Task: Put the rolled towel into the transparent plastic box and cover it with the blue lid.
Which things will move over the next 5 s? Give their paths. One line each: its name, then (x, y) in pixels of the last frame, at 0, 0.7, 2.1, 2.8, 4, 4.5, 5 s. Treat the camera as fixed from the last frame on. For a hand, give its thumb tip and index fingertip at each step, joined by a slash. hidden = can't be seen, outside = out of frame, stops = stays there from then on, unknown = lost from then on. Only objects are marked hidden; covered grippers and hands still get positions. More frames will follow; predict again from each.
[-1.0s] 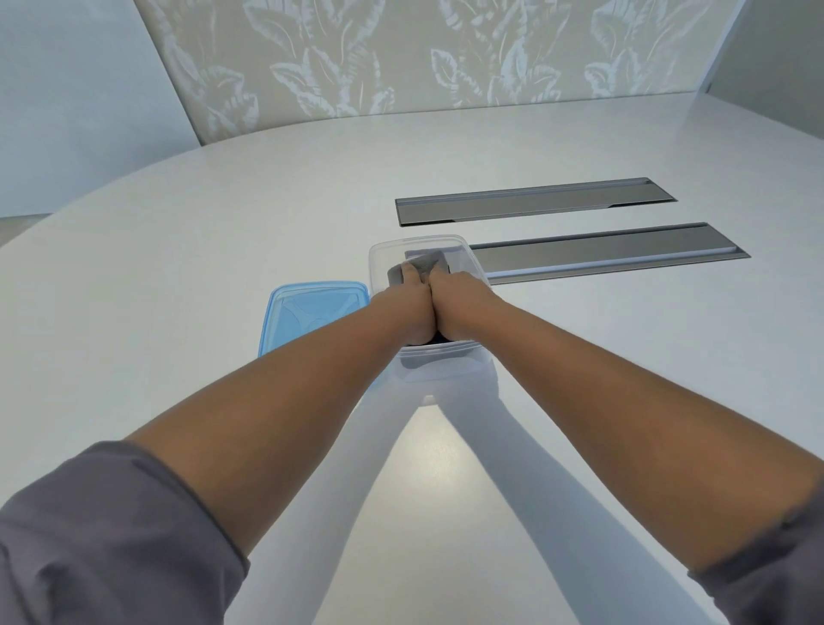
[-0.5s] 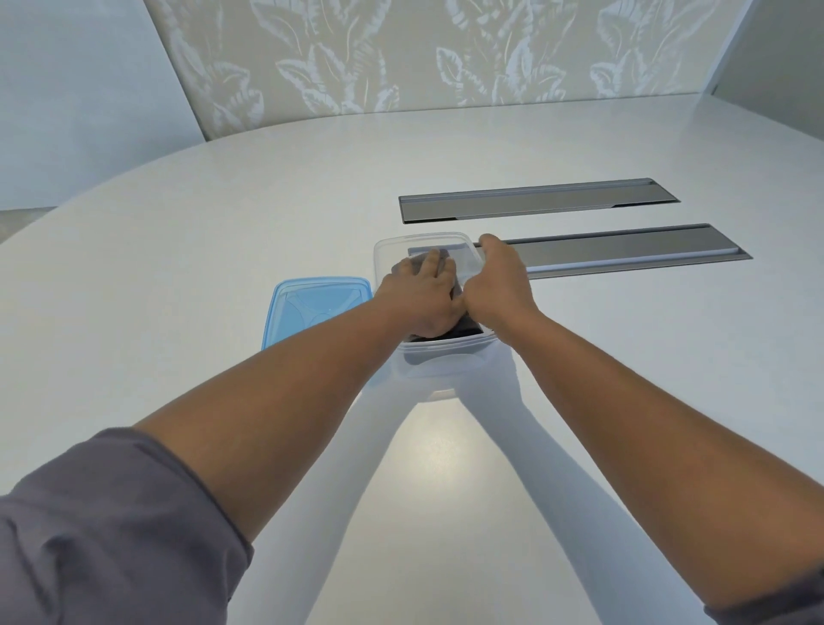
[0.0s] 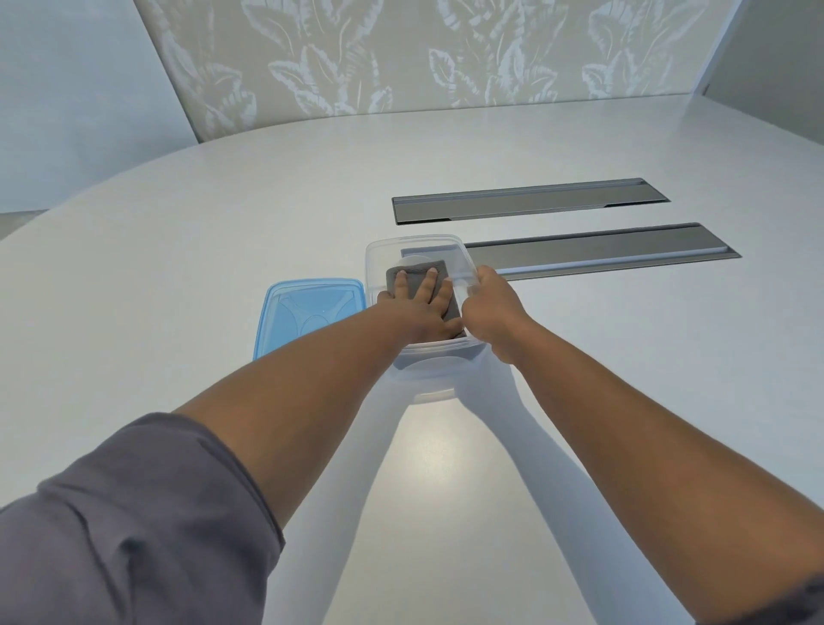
dark grey rolled towel: (422, 296) (415, 312) stops
blue plastic lid: (309, 323) (309, 323) (337, 224) (412, 284) (418, 294) stops
left hand: (465, 318)/(446, 281) (348, 295)/(353, 267) (343, 189)/(338, 142) (356, 271)/(369, 280) (407, 278)/(381, 239) (409, 271)/(391, 247) (405, 268)/(373, 236)
right hand: (469, 305)/(461, 281) (466, 307)/(464, 284) (454, 297)/(457, 287) (469, 257)/(459, 275) (442, 272)/(456, 254) (427, 271)/(450, 266) (425, 272)/(451, 266)

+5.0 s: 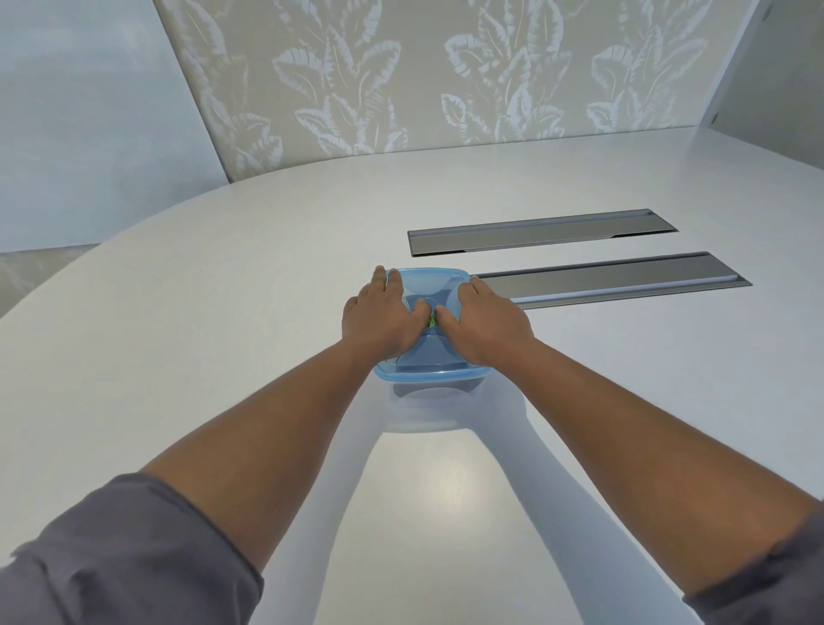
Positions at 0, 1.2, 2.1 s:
left hand: (421, 299)/(390, 269) (374, 273)/(377, 285) (383, 307)/(392, 314)
right hand: (439, 303)/(463, 297) (433, 303)/(459, 298) (462, 305)/(462, 307)

